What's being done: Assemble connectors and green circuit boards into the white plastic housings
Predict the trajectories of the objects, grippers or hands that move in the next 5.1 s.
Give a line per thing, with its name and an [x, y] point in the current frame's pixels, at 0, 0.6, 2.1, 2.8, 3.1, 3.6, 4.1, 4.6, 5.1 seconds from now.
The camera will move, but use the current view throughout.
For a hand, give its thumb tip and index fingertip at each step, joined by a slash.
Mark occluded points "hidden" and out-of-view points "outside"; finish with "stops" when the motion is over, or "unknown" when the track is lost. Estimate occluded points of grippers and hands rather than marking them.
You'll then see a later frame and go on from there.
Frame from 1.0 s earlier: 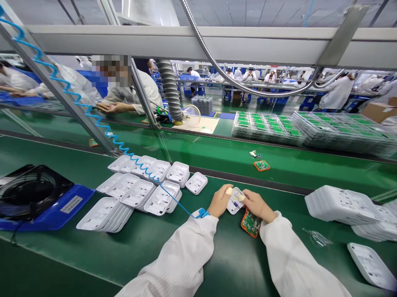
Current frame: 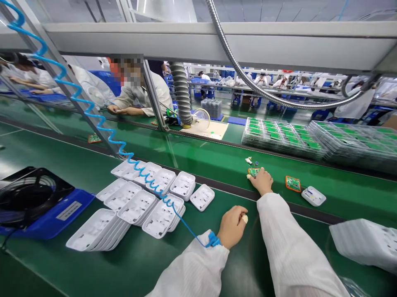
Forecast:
green circuit board with orange rim and wired connector: [254, 173] [234, 237] [261, 285] [262, 280] [263, 281] [261, 279] [252, 270] [275, 287] outside
white plastic housing: [202, 196] [202, 196] [202, 196] [202, 196] [202, 196] [202, 196] [206, 192] [233, 215] [246, 226]
left hand: [243, 218]/[248, 214] [232, 203]/[235, 200] [250, 226]/[252, 221] [248, 223]/[251, 224] [248, 224]/[251, 225] [246, 224]/[249, 224] [213, 200]/[213, 196] [229, 210]/[230, 207] [240, 224]/[246, 210]
right hand: [250, 174]/[262, 169] [246, 231]/[249, 212] [261, 218]/[259, 217] [262, 222]/[256, 223] [261, 223]/[256, 224] [255, 224]/[251, 225] [251, 219]/[258, 222] [259, 219]/[257, 218] [258, 224]/[251, 219]

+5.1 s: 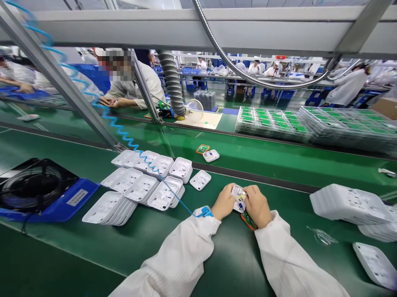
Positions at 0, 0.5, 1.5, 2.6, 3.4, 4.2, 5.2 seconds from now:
green circuit board with orange rim and wired connector: [248, 219] [254, 215] [260, 200] hidden [246, 219] [244, 214] [245, 224]
left hand: [232, 197]/[238, 186] [235, 194]/[239, 189] [234, 189]/[238, 188] [230, 187]/[234, 184] [234, 189]/[241, 189] [229, 187]/[235, 184] [234, 190]/[238, 193]
right hand: [248, 196]/[242, 193] [244, 195]/[243, 190] [242, 198]/[239, 200] [239, 199]/[240, 199] [241, 204]/[239, 196] [244, 199]/[243, 202] [236, 206]/[236, 200]

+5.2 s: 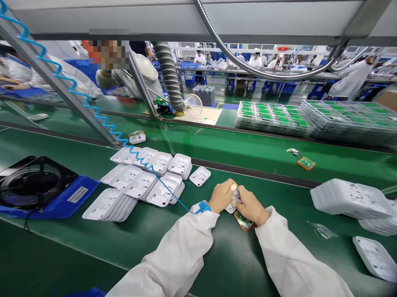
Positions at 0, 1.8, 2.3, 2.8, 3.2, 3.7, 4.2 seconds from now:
green circuit board with orange rim and wired connector: [244, 220] [187, 137] stops
white plastic housing: [233, 201] [217, 137] stops
green circuit board with orange rim and wired connector: [306, 163] [251, 174] [232, 218] [231, 213] [235, 210] [238, 215] [240, 215]
left hand: [233, 186]/[238, 189] [232, 186]/[235, 184] [230, 187]/[234, 186] [228, 185]/[232, 183] [237, 191]/[235, 189] [241, 197]/[240, 196] [241, 194]/[241, 194]
right hand: [236, 202]/[236, 195] [251, 182]/[254, 183] [239, 187]/[237, 187] [239, 178]/[241, 179] [233, 175]/[235, 176] [235, 178]/[237, 178] [238, 179]/[239, 178]

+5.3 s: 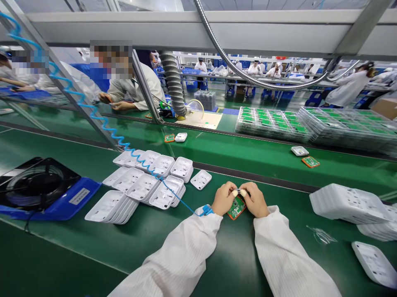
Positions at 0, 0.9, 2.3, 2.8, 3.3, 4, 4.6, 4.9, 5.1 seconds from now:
green circuit board with orange rim and wired connector: [236, 208] [235, 206] [240, 214] [245, 212] [255, 200] [257, 199] [255, 198] [255, 198] [254, 201]
white plastic housing: [201, 179] [199, 179] [229, 197] [232, 196] [229, 194] [230, 194] [230, 194] [230, 194] [226, 190]
left hand: [235, 192]/[237, 192] [214, 178]/[215, 176] [229, 187]/[230, 183] [230, 190]/[234, 184] [228, 184]/[231, 185] [229, 188]/[232, 185] [229, 188]/[232, 186] [228, 189]/[231, 185] [223, 185]/[225, 180]
right hand: [244, 191]/[240, 192] [245, 186]/[245, 183] [238, 192]/[231, 189] [236, 189]/[236, 188] [233, 194]/[232, 195] [237, 192]/[235, 194] [237, 194]/[234, 196] [235, 193]/[233, 195] [232, 194]/[232, 193]

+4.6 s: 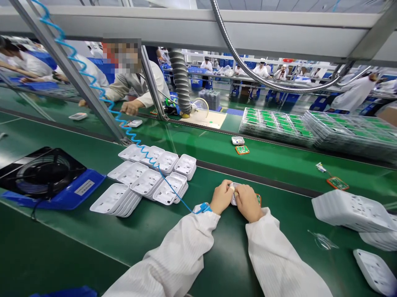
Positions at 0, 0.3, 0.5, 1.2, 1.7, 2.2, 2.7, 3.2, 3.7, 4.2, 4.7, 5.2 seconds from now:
green circuit board with orange rim and wired connector: [258, 200] [258, 200] [257, 202] [254, 213] [250, 222] [208, 136] stops
white plastic housing: [234, 194] [234, 194] [231, 190] [233, 195] [235, 203] [200, 139] stops
green circuit board with orange rim and wired connector: [337, 184] [337, 184] [337, 184] [337, 184] [337, 184] [337, 184] [337, 184] [272, 166] [250, 167] [228, 208] [233, 208] [240, 209]
left hand: [232, 188]/[234, 186] [231, 189]/[233, 185] [225, 184]/[228, 179] [231, 186]/[238, 181] [231, 184]/[235, 183] [228, 183]/[230, 183] [229, 187]/[232, 185] [229, 188]/[233, 186] [230, 188]/[234, 186] [230, 188]/[234, 186] [231, 189]/[234, 187] [243, 194]/[244, 193]
right hand: [239, 194]/[236, 196] [237, 193]/[235, 195] [234, 194]/[235, 193] [237, 197]/[235, 189] [236, 201]/[237, 199] [252, 180]/[253, 176] [248, 185]/[245, 182] [270, 169]/[280, 165] [257, 172]/[259, 173] [247, 184]/[243, 176] [261, 188]/[258, 184] [256, 195]/[254, 195]

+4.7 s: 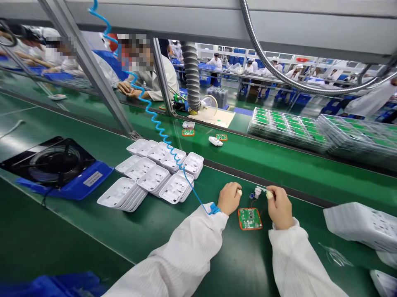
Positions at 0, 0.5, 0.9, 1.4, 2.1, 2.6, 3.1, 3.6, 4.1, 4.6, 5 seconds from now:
green circuit board with orange rim and wired connector: [249, 218] [255, 220] [261, 221] [263, 221] [257, 223] [263, 228] [271, 226] [266, 230] [269, 231] [281, 215] [280, 215]
white plastic housing: [192, 163] [192, 163] [192, 163] [192, 163] [192, 163] [195, 159] [235, 191] [246, 202] stops
left hand: [238, 192]/[242, 190] [251, 198]/[251, 197] [251, 203]/[254, 198] [251, 204]/[255, 201] [238, 186]/[239, 183] [204, 163]/[204, 162] [232, 186]/[232, 184] [241, 201]/[246, 190] [241, 197]/[243, 195] [242, 191]/[243, 195] [242, 193]/[245, 196]
right hand: [271, 193]/[267, 189] [264, 201]/[262, 200] [264, 203]/[258, 203] [263, 203]/[258, 204] [263, 198]/[264, 198] [256, 197]/[258, 200] [258, 199]/[256, 197] [257, 201]/[252, 197] [254, 199]/[252, 194] [247, 203]/[245, 204] [251, 202]/[248, 205]

